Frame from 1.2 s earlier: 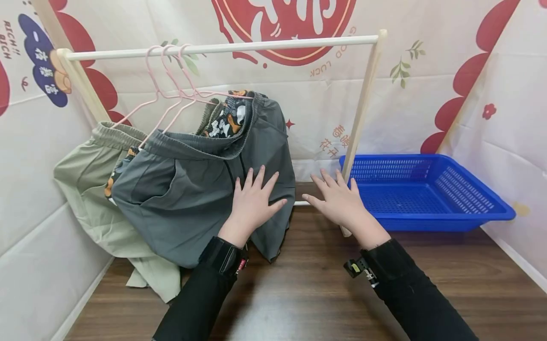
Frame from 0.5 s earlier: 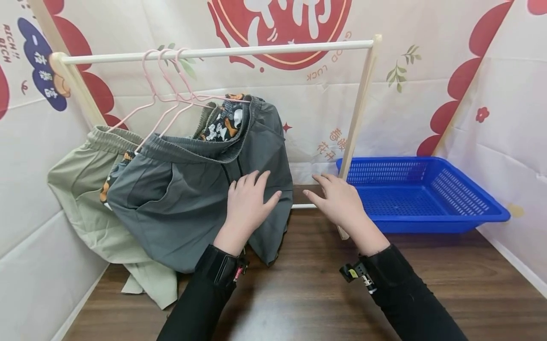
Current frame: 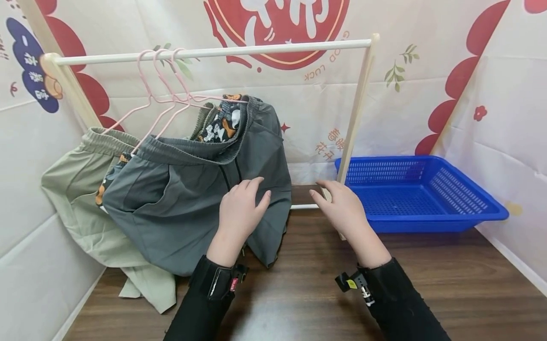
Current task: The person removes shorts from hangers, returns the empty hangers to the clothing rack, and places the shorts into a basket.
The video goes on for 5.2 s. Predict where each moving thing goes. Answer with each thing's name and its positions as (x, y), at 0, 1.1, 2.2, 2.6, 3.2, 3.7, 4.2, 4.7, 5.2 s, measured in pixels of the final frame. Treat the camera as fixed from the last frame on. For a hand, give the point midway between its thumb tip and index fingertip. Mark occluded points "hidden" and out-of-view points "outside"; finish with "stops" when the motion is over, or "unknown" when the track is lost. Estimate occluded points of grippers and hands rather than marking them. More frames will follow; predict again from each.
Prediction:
dark gray shorts: (203, 192) (203, 192) (203, 192) (203, 192) (203, 192) (203, 192) (212, 194) (219, 193) (224, 186)
pink hanger: (191, 115) (191, 115) (191, 115) (191, 115) (191, 115) (191, 115) (196, 114) (200, 113) (205, 107)
left hand: (275, 185) (255, 181) (223, 172) (200, 167) (166, 166) (154, 169) (148, 172) (155, 178) (161, 174)

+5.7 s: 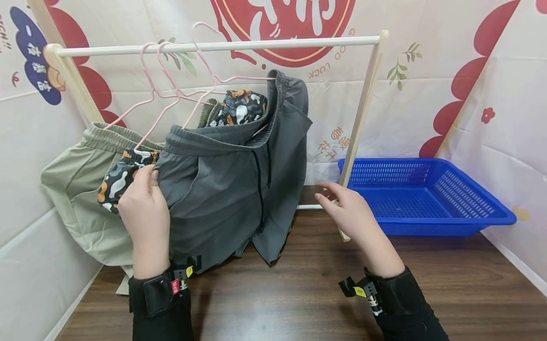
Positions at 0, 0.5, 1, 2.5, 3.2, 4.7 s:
dark gray shorts: (232, 182) (241, 189) (249, 195) (263, 215) (268, 218) (274, 229)
pink hanger: (219, 97) (236, 105) (250, 116) (290, 160) (297, 169) (312, 188)
left hand: (164, 167) (168, 168) (170, 168) (194, 173) (203, 174) (229, 182)
right hand: (324, 189) (334, 183) (345, 174) (355, 165) (348, 171) (330, 182)

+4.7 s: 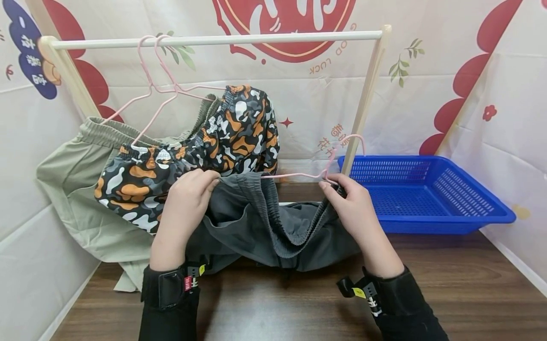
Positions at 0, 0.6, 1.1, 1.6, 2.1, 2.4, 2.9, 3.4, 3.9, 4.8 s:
dark gray shorts: (273, 227) (274, 230) (275, 233) (276, 235) (277, 236) (278, 237) (284, 240) (284, 238) (285, 239) (283, 244)
left hand: (228, 179) (236, 184) (237, 182) (269, 190) (276, 194) (267, 190) (254, 188) (238, 182) (233, 184) (246, 188)
right hand: (330, 180) (327, 183) (326, 185) (323, 186) (323, 186) (324, 186) (330, 183) (339, 178) stops

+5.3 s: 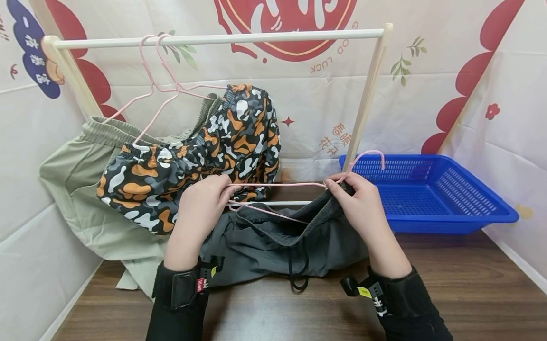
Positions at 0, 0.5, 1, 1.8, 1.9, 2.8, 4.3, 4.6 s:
pink hanger: (314, 194) (307, 191) (298, 186) (283, 180) (282, 179) (272, 175) (265, 163) (263, 163)
left hand: (242, 191) (233, 185) (220, 183) (199, 180) (197, 180) (187, 178) (171, 175) (170, 176)
right hand: (336, 180) (339, 178) (342, 177) (345, 180) (346, 180) (354, 184) (364, 174) (368, 168)

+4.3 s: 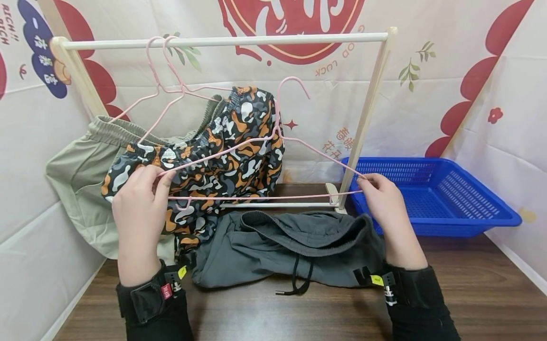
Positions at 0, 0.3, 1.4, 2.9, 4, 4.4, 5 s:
pink hanger: (270, 164) (268, 164) (248, 139) (237, 118) stops
left hand: (176, 175) (175, 176) (162, 170) (168, 152) (176, 158) (169, 158) (159, 160)
right hand: (368, 177) (373, 171) (341, 182) (338, 184) (339, 183) stops

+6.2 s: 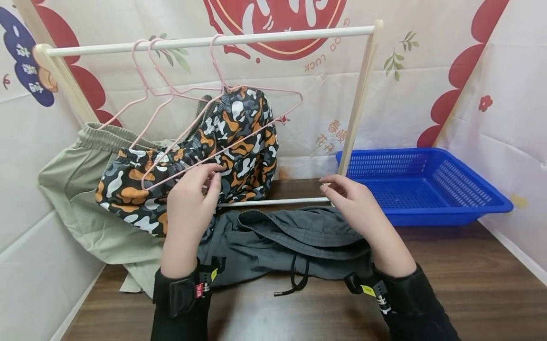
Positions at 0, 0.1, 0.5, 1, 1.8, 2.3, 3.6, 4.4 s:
left hand: (229, 170) (235, 170) (248, 178) (253, 192) (259, 210) (263, 224) (257, 223) (253, 218)
right hand: (329, 185) (326, 186) (326, 194) (326, 207) (334, 228) (344, 250) (359, 240) (357, 229)

